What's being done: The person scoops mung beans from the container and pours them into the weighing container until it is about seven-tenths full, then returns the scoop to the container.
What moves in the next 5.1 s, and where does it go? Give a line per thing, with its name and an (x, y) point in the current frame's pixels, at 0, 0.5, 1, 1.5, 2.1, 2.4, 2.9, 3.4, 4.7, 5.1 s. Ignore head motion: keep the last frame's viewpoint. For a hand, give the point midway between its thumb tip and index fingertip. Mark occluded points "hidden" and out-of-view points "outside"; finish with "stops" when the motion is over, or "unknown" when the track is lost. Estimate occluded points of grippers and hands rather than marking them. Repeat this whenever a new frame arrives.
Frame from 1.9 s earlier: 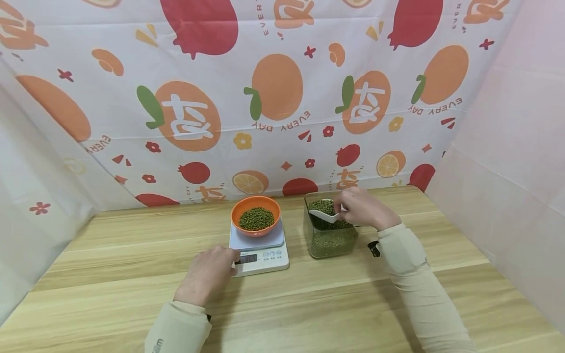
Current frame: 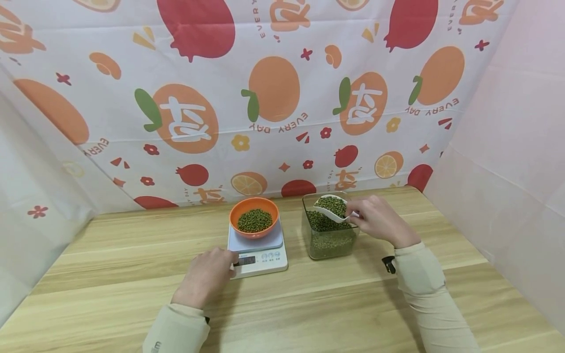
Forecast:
white plastic scoop: (332, 208) (331, 201) (327, 197) (319, 194) (306, 194) (300, 194) (292, 194) (281, 198) (273, 203) (272, 203)
right hand: (334, 220) (333, 214) (329, 209) (321, 206) (309, 206) (302, 206) (293, 206) (283, 207) (274, 213) (273, 213)

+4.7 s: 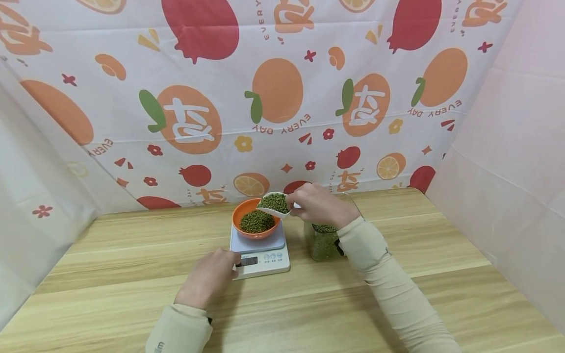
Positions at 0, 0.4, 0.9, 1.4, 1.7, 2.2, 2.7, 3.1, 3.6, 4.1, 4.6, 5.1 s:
right hand: (277, 214) (276, 214) (276, 215) (276, 216) (275, 218) (272, 216) (273, 211) (274, 206) (277, 197) (277, 194) stops

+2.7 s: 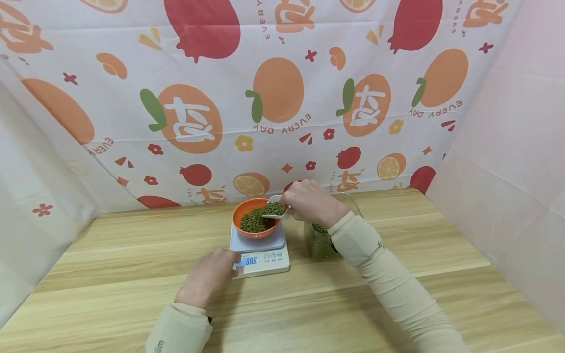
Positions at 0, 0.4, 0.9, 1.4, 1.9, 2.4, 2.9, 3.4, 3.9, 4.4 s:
white plastic scoop: (275, 209) (275, 205) (275, 199) (274, 195) (274, 194) (275, 193) (284, 185) (294, 182) (299, 185) (309, 191)
right hand: (273, 211) (274, 206) (277, 197) (278, 193) (278, 190) (277, 191) (284, 195) (294, 193) (300, 194) (311, 197)

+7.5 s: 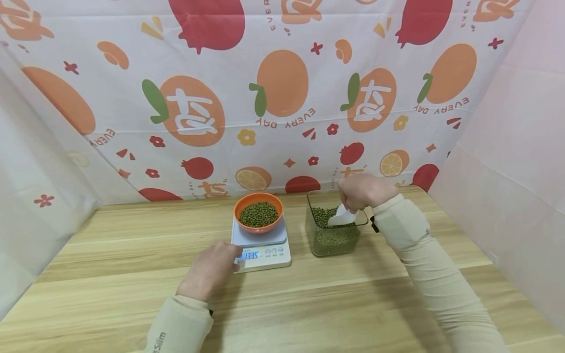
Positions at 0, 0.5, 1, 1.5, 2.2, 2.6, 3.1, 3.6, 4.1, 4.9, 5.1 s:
white plastic scoop: (342, 217) (343, 224) (340, 227) (336, 227) (333, 229) (328, 231) (327, 230) (327, 229) (327, 225) (325, 215) (324, 215)
right hand: (339, 209) (336, 217) (334, 217) (333, 217) (331, 221) (321, 224) (322, 223) (322, 223) (322, 223) stops

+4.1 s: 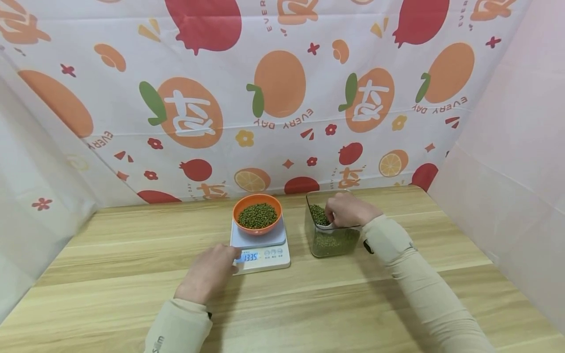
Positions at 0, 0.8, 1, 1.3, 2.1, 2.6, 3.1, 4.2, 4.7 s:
white plastic scoop: (326, 226) (324, 216) (323, 215) (325, 213) (327, 208) (333, 207) (333, 206) (332, 194) (324, 191)
right hand: (321, 224) (322, 221) (323, 220) (324, 217) (328, 216) (336, 217) (336, 218) (334, 208) (326, 204)

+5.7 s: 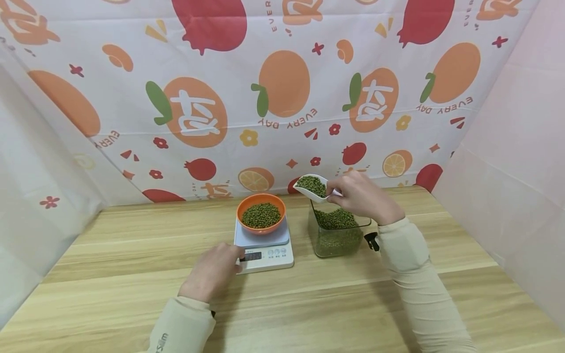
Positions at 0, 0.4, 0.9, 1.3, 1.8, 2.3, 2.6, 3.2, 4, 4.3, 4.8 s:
white plastic scoop: (312, 187) (305, 188) (294, 188) (287, 189) (282, 191) (278, 195) (275, 198) (273, 201) (279, 201) (282, 198) (279, 187)
right hand: (313, 200) (307, 200) (296, 198) (289, 199) (284, 200) (280, 201) (276, 202) (273, 204) (277, 198) (283, 193) (278, 181)

